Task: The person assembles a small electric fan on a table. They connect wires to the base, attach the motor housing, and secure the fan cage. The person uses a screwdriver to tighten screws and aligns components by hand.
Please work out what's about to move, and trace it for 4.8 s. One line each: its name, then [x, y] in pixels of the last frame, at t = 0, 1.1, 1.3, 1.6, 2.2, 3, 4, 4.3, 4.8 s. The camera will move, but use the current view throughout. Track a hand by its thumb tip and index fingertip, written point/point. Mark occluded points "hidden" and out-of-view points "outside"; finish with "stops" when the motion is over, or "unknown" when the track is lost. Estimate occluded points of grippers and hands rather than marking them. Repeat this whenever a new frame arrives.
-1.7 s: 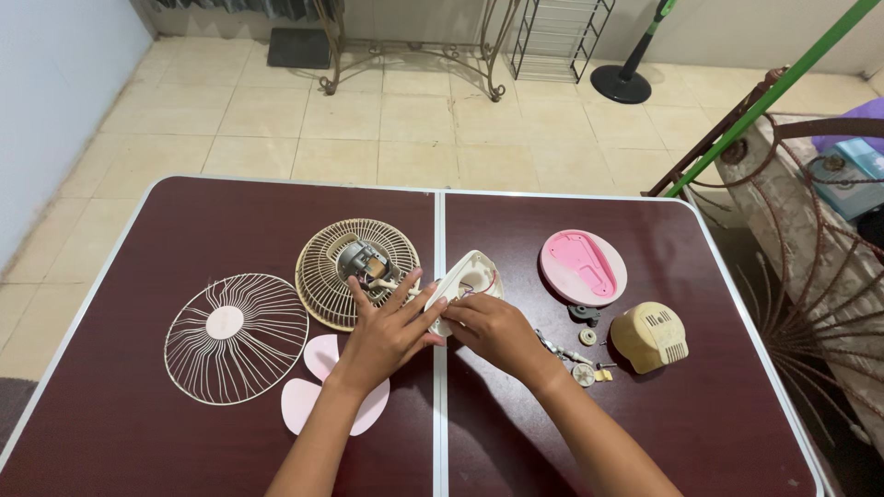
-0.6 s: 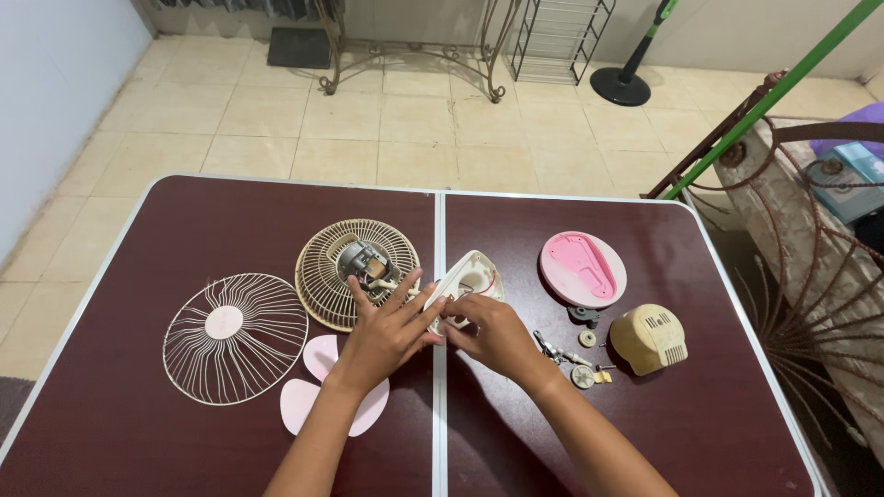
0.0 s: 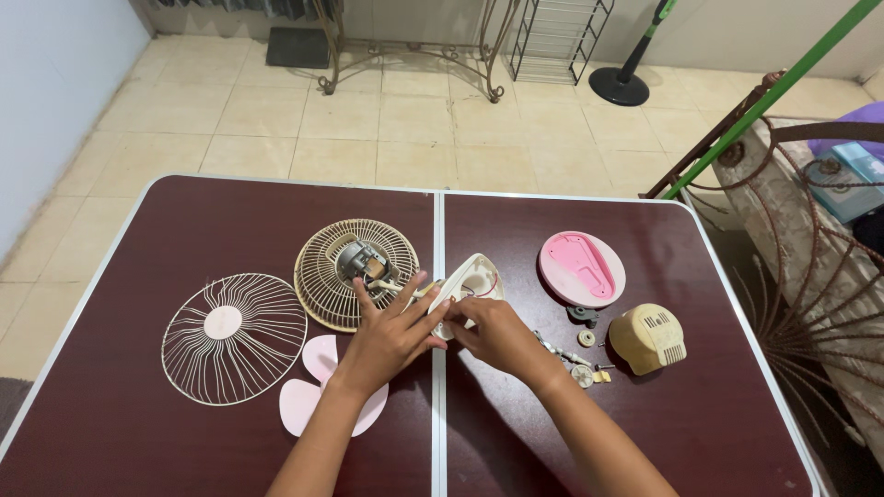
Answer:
cream plastic fan stand: [467, 287] [467, 290] [465, 292] [465, 293] [468, 296] [467, 297] [469, 318] [466, 327] [464, 330]
blue-handled screwdriver: hidden hidden hidden hidden [528, 362] hidden [516, 340] [527, 347] [523, 361]
left hand: [443, 343]/[448, 302] [446, 345]/[453, 306] [445, 346]/[452, 308] [444, 346]/[451, 308] [446, 351]/[455, 312] [450, 354]/[456, 317] [452, 373]/[461, 348] [449, 381]/[461, 356] [431, 377]/[450, 358]
right hand: [450, 328]/[447, 317] [462, 335]/[458, 325] [467, 337]/[462, 326] [484, 334]/[482, 322] [551, 360]/[550, 348] [493, 343]/[500, 331] [511, 344]/[514, 323] [528, 354]/[531, 339] [513, 379]/[512, 362]

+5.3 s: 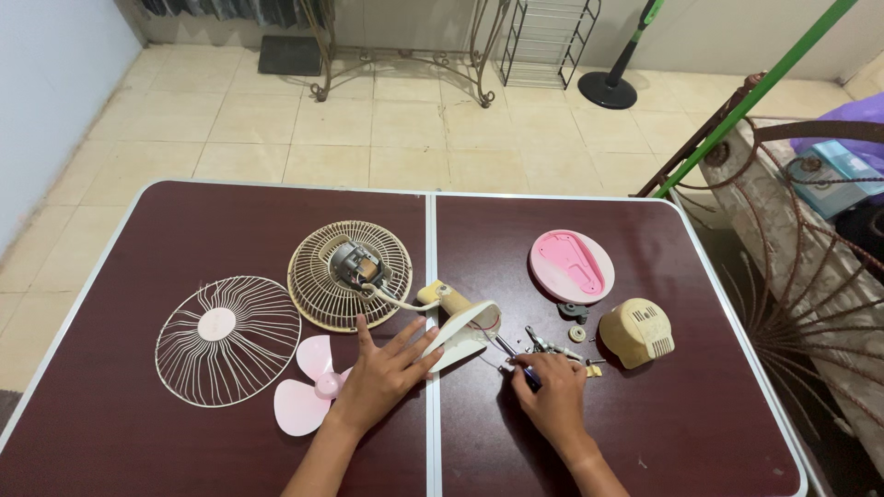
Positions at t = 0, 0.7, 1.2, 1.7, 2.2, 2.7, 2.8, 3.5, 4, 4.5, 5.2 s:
small brown slide switch: [504, 369] [475, 368] stops
left hand: [431, 375]/[443, 353] [422, 378]/[434, 356] [417, 380]/[432, 366] [417, 373]/[424, 350] [411, 347]/[413, 331] [401, 333]/[404, 314] [402, 335]/[405, 317] [411, 341]/[413, 320] [431, 364]/[429, 333] [424, 362]/[432, 346] [441, 388]/[428, 345]
right hand: [515, 372]/[519, 360] [502, 384]/[501, 376] [502, 383]/[502, 374] [494, 357]/[504, 332] [486, 318]/[486, 299] [488, 315]/[482, 300] [490, 316]/[486, 299] [487, 320]/[482, 303] [494, 336]/[489, 322] [499, 325]/[484, 304] [465, 340]/[469, 303]

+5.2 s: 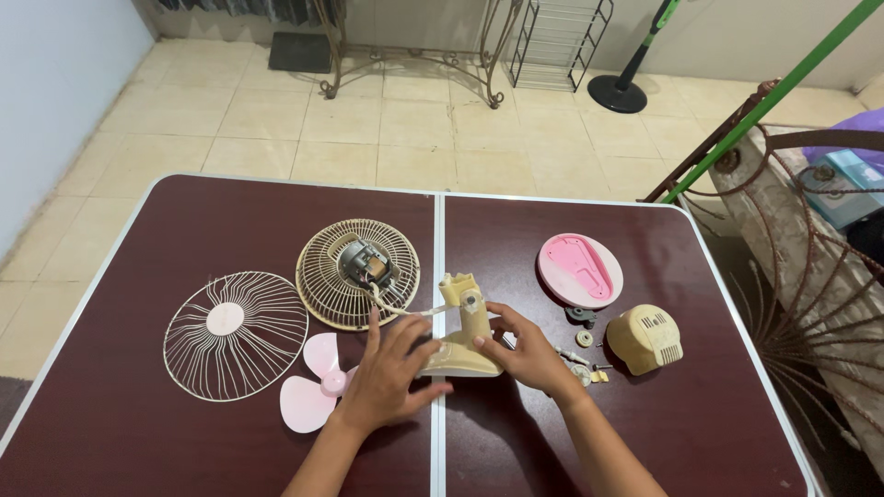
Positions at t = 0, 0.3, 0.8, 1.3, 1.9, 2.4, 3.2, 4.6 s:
cream plastic fan stand: [468, 338] [468, 342] [466, 348] [466, 347] [461, 354] [462, 356] [468, 365] [465, 341]
white motor cable with colored wires: [412, 312] [412, 312] [442, 320] [387, 303] [381, 308] [383, 306] [375, 302] [374, 302]
left hand: [449, 390]/[436, 347] [436, 340]/[424, 310] [435, 330]/[435, 313] [423, 332]/[441, 301] [443, 329]/[438, 321] [432, 330]/[436, 329] [442, 332]/[437, 334] [435, 318]/[430, 314]
right hand: [474, 342]/[477, 305] [472, 349]/[474, 309] [470, 357]/[475, 319] [467, 353]/[471, 313] [469, 351]/[463, 332] [472, 349]/[464, 342] [485, 339]/[473, 351] [483, 369]/[479, 346]

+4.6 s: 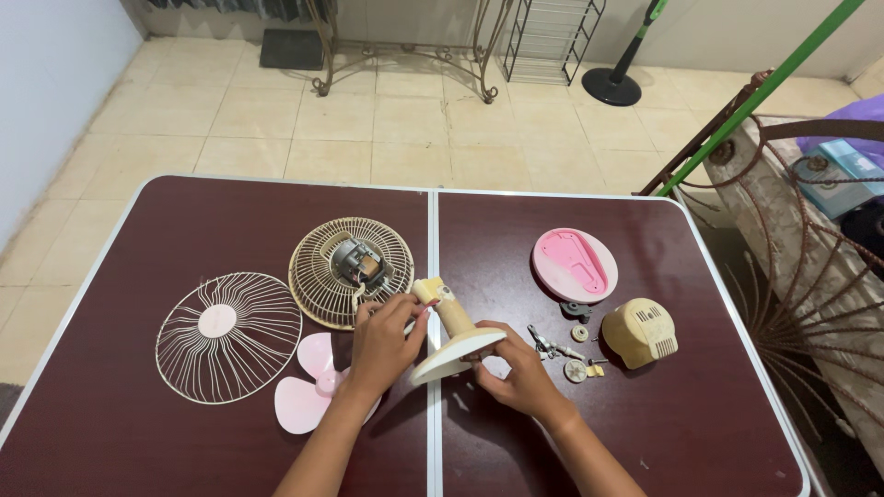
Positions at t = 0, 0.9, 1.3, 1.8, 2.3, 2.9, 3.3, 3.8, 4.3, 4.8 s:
cream plastic fan stand: [457, 338] [464, 344] [472, 336] [476, 331] [477, 331] [482, 325] [495, 314] [491, 332] stops
white motor cable with colored wires: [358, 301] [350, 303] [342, 303] [337, 302] [396, 318] [398, 297] [407, 316] [339, 344] stops
small brown slide switch: hidden [479, 368] [490, 359] [495, 356] [492, 336] hidden hidden hidden hidden hidden
left hand: [426, 316]/[422, 311] [428, 315]/[419, 299] [426, 318]/[420, 309] [429, 318]/[416, 304] [425, 318]/[422, 316] [400, 302]/[397, 299] [410, 334]/[402, 331] [448, 324]/[417, 309] [441, 317]/[442, 322] [433, 307]/[444, 320]
right hand: [476, 366]/[472, 342] [485, 345]/[477, 341] [494, 331]/[481, 328] [496, 330]/[483, 323] [502, 332]/[491, 334] [489, 352]/[492, 328] [512, 324]/[508, 317] [506, 328]/[499, 317] stops

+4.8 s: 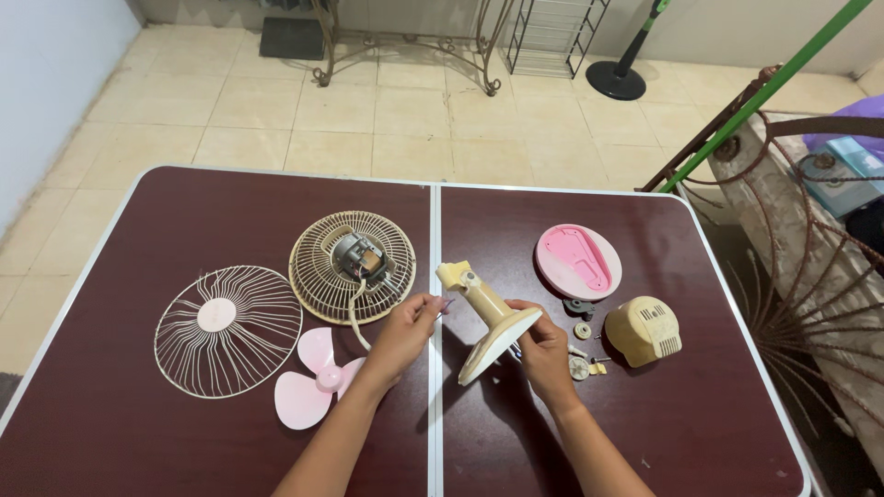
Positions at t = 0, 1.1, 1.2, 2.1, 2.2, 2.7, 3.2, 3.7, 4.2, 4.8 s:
cream plastic fan stand: [495, 323] [477, 312] [479, 311] [482, 299] [482, 297] [480, 293] [486, 292] [475, 282] [461, 284] [466, 298]
white motor cable with colored wires: [360, 337] [392, 322] stops
left hand: [440, 300]/[451, 314] [432, 306]/[440, 298] [431, 308]/[441, 301] [459, 312]/[452, 284] [456, 312]/[455, 289] [458, 324]/[458, 308] [467, 330]/[467, 313] [453, 314]/[451, 303] [435, 322]/[436, 307] [437, 323]/[433, 314]
right hand: [512, 323]/[504, 309] [503, 326]/[500, 305] [504, 324]/[504, 305] [513, 312]/[525, 293] [503, 308]/[505, 298] [492, 304]/[495, 292] [497, 307]/[498, 291] [504, 304]/[507, 296] [550, 328]/[554, 323] [563, 334]/[567, 328]

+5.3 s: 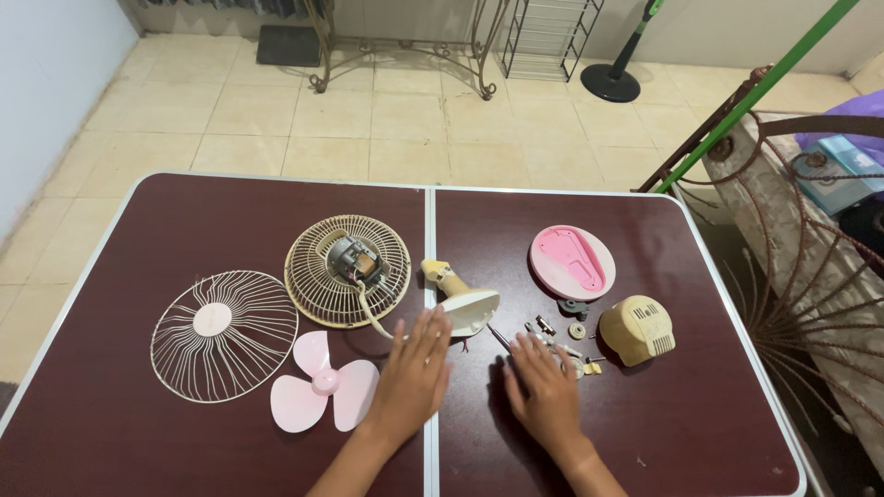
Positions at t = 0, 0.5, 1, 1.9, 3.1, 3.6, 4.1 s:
cream plastic fan stand: [460, 301] [460, 301] [460, 301] [477, 276] [497, 284] [493, 312] [485, 300]
left hand: [452, 365]/[447, 319] [466, 428]/[454, 364] [433, 368]/[423, 324] [410, 320]/[423, 310] [411, 303]/[408, 295] [429, 325]/[428, 299] [428, 330]/[433, 308]
right hand: [509, 371]/[514, 344] [480, 399]/[484, 362] [493, 337]/[504, 310] [513, 299]/[514, 296] [513, 329]/[507, 324] [533, 296]/[541, 269] [524, 299]/[524, 264]

